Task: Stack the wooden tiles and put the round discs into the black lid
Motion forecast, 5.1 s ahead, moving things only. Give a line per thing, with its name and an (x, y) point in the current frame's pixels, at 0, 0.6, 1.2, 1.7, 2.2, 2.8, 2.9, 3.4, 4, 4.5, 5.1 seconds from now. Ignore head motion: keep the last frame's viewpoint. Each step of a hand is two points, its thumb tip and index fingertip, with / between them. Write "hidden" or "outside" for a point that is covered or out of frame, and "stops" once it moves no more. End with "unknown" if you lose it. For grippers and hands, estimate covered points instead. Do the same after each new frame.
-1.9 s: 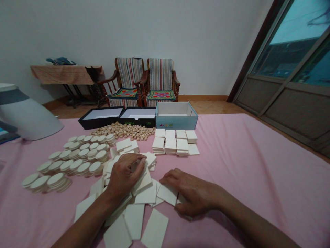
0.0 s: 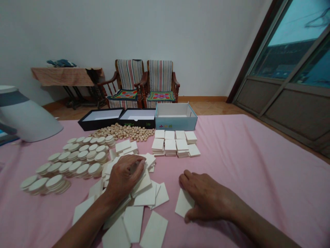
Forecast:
square wooden tile: (184, 203) (191, 173) (193, 149) (193, 150) hidden hidden hidden hidden hidden hidden hidden
square wooden tile: (161, 194) (161, 194) (161, 194) (161, 196) (196, 148) (194, 147) (194, 149) (194, 149) (194, 149) (194, 149) hidden
square wooden tile: (150, 159) (150, 159) (150, 159) (150, 159) (150, 159) (150, 159) (150, 159) (150, 162) (150, 166) (173, 176) (188, 152)
right hand: (188, 221)/(182, 188) (196, 185)/(188, 170) (193, 155)/(186, 148) (168, 205)/(156, 186) (195, 155)/(196, 145) (192, 147)/(194, 143) (188, 151)/(187, 147) (150, 171)/(143, 160) (155, 175)/(153, 167) (182, 182)/(167, 170) (190, 161)/(189, 151)

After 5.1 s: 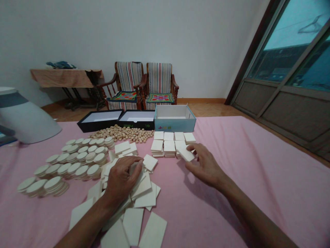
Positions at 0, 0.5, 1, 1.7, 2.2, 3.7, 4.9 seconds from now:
square wooden tile: (186, 153) (192, 147) (192, 147) (192, 147) hidden hidden hidden
square wooden tile: (150, 163) (150, 163) (150, 163) (173, 156) (188, 152) (198, 160) (192, 147)
right hand: (188, 162)/(187, 152) (197, 152)/(197, 143) (199, 153)/(198, 145) (152, 172)/(142, 163) (191, 160)/(184, 146) (202, 156)/(201, 157) (198, 159)/(191, 159)

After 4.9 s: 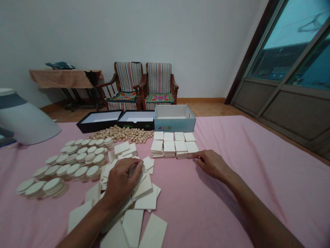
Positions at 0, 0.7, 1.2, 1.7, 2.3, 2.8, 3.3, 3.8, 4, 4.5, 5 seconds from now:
bunch of square wooden tiles: (125, 149) (125, 149) (125, 149) (125, 149) (125, 149) (130, 151) (132, 151) (134, 154) (134, 158) (140, 169) (137, 171)
left hand: (141, 165)/(141, 164) (141, 164)/(142, 164) (141, 164)/(141, 164) (148, 164)/(149, 166) (171, 168)/(174, 172) (133, 153)/(137, 144) (137, 154)/(133, 144) (141, 156)/(135, 148) (142, 161)/(136, 153) (147, 178)/(145, 162) (150, 156)/(146, 154)
right hand: (198, 159)/(192, 160) (195, 162)/(191, 166) (187, 162)/(180, 158) (184, 167)/(180, 167) (182, 169)/(180, 171) (183, 169)/(180, 172) (183, 169)/(180, 170) stops

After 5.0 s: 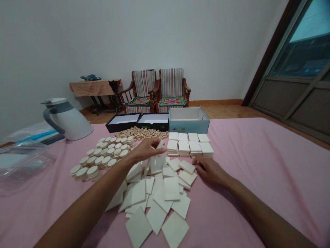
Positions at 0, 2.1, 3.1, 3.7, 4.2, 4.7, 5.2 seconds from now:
square wooden tile: (187, 167) (202, 149) (206, 146) stops
square wooden tile: (187, 177) hidden (196, 172) (218, 137) (211, 139) (215, 140) (215, 140)
square wooden tile: hidden hidden hidden (194, 171) (194, 171) (194, 171) (217, 159)
right hand: (197, 166)/(195, 167) (201, 155)/(201, 139) (201, 183)/(190, 167) (218, 143)/(214, 133) (214, 147)/(209, 135) (208, 173)/(193, 162) (222, 169)/(212, 152)

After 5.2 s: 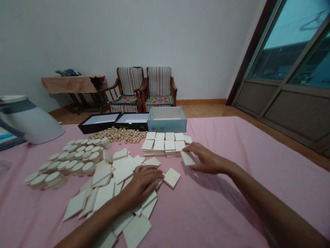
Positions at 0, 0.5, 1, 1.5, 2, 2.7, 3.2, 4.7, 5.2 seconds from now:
square wooden tile: (188, 158) (189, 138) (189, 139) (189, 138) (189, 138) hidden hidden hidden hidden
square wooden tile: hidden hidden hidden (168, 169) (170, 169) (189, 139) (188, 138) hidden hidden
square wooden tile: hidden hidden (170, 175) (161, 181) stops
left hand: (157, 182)/(165, 178) (169, 177)/(175, 174) (171, 159)/(177, 157) (155, 159)/(159, 159) (154, 159)/(157, 159) (153, 161)/(157, 161) (153, 161)/(157, 162) (151, 160)/(156, 159) (151, 160)/(155, 160)
right hand: (191, 167)/(183, 152) (188, 144)/(186, 136) (192, 142)/(189, 136) (176, 176)/(171, 165) (172, 175)/(169, 162) (192, 146)/(187, 134) (192, 143)/(189, 135) (179, 153)/(173, 150) (165, 165)/(163, 166)

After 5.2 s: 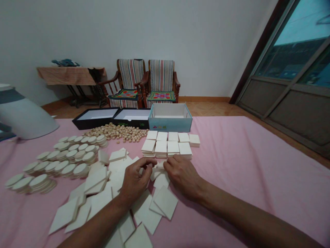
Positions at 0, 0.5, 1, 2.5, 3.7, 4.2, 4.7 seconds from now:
square wooden tile: (161, 166) (194, 137) (194, 137) (194, 137) hidden hidden hidden
square wooden tile: (161, 181) (161, 181) (161, 181) (161, 184) (197, 135) (193, 136) (193, 136)
square wooden tile: (166, 202) (166, 202) (166, 202) (166, 202) (166, 202) (166, 202) (166, 214)
right hand: (168, 170)/(166, 171) (201, 136)/(196, 133) (201, 141)/(198, 137) (172, 191)/(161, 179) (196, 141)/(193, 130) (193, 149)/(187, 143) (178, 214)/(155, 208)

